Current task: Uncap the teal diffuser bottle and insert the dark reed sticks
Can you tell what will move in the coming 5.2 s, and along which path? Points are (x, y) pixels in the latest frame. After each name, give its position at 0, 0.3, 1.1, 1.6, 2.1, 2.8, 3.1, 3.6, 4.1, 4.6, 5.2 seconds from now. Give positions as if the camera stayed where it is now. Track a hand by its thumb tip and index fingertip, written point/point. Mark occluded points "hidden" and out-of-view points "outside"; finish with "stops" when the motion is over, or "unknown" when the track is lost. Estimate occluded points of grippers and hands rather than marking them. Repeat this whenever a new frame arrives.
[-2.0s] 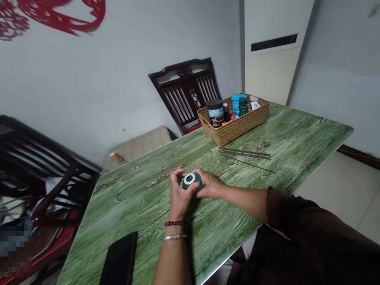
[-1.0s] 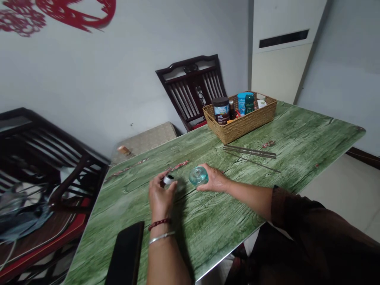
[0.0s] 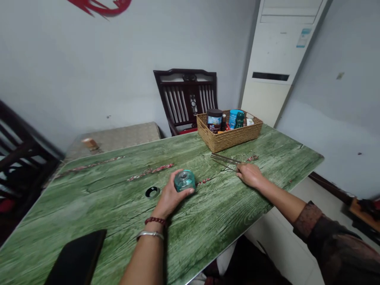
dark reed stick: (234, 169) (227, 164) (181, 156) (160, 160) stops
dark reed stick: hidden hidden hidden hidden hidden (198, 133) (187, 148) (181, 149) stops
dark reed stick: hidden hidden hidden hidden hidden hidden hidden hidden hidden (217, 148) (188, 143)
right hand: (238, 173)/(238, 173) (226, 166)/(225, 167) (180, 162)/(185, 159) (231, 161)/(228, 161) (232, 166)/(232, 165) (190, 141)/(194, 139) (181, 154)/(185, 152) (231, 158)/(227, 158) (232, 165)/(232, 165) (219, 153)/(218, 153) (182, 148)/(187, 146)

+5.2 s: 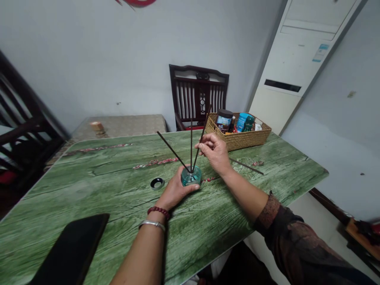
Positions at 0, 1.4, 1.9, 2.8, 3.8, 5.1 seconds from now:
dark reed stick: (202, 139) (191, 144) stops
dark reed stick: hidden hidden (237, 165) (196, 144) (173, 150) (173, 150)
dark reed stick: hidden hidden hidden hidden (237, 166) (196, 148)
right hand: (197, 142)/(202, 142) (240, 167)/(238, 166) (238, 166)/(237, 168) (192, 154)/(195, 152) (238, 166)/(237, 167) (233, 164)/(232, 160)

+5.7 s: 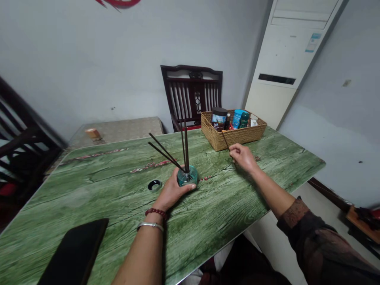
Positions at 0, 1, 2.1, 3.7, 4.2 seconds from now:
teal glass diffuser bottle: (188, 177) (187, 178) hidden (176, 147) (185, 176)
dark reed stick: (167, 158) (167, 158) hidden (160, 123) hidden
dark reed stick: (186, 146) (186, 146) hidden (172, 118) hidden
dark reed stick: (183, 146) (183, 146) hidden (170, 118) hidden
dark reed stick: (167, 153) (167, 153) hidden (159, 122) hidden
dark reed stick: (187, 150) (187, 150) hidden (169, 117) hidden
dark reed stick: (229, 150) (188, 155) hidden hidden hidden
right hand: (230, 153)/(229, 152) (201, 165)/(198, 161) (202, 169)/(200, 169) (173, 156)/(181, 137) (175, 161)/(177, 161)

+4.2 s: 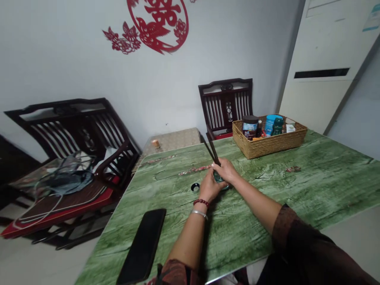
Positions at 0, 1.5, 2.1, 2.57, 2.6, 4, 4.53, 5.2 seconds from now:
silver ring bottle cap: (195, 188) (221, 172) stops
bunch of dark reed sticks: (212, 152) (276, 171) stops
right hand: (211, 165)/(213, 166) (267, 171)/(269, 166) (220, 189)/(221, 170) stops

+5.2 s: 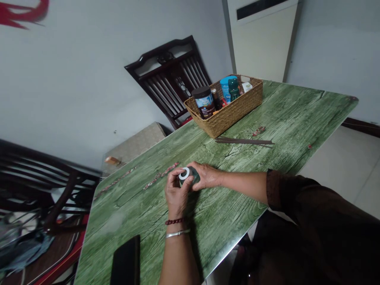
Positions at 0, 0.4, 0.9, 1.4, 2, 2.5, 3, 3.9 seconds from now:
left hand: (192, 176)/(184, 172) (190, 178)/(179, 166) (191, 179)/(184, 164) (195, 178)/(187, 166) (168, 186)/(164, 186) (164, 211)/(171, 220) (187, 202)/(180, 221) (178, 178)/(182, 168)
right hand: (191, 190)/(185, 170) (191, 191)/(185, 170) (191, 191)/(186, 170) (191, 190)/(185, 170) (188, 189)/(187, 162) (215, 157)/(228, 169) (210, 174)/(225, 178) (182, 188)/(179, 170)

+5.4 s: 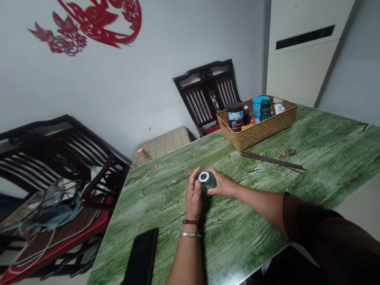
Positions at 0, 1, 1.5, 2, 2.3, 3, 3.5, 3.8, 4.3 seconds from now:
silver ring bottle cap: (204, 177) (203, 175) (202, 176) (184, 185) (184, 191) (183, 195) stops
bunch of dark reed sticks: (273, 161) (273, 161) (273, 161) (273, 161) (273, 161) (269, 158) (266, 159) (267, 161) (264, 162)
left hand: (198, 180)/(200, 169) (196, 181)/(192, 168) (206, 181)/(193, 169) (189, 183)/(185, 177) (190, 188)/(186, 186) (214, 183)/(203, 169) (214, 184)/(204, 170) stops
right hand: (206, 194)/(204, 173) (206, 194)/(203, 173) (206, 193)/(204, 173) (206, 194)/(204, 173) (207, 194)/(204, 172) (271, 161)/(268, 158) (273, 163)/(270, 160) (273, 164)/(271, 162) (266, 161)/(264, 162)

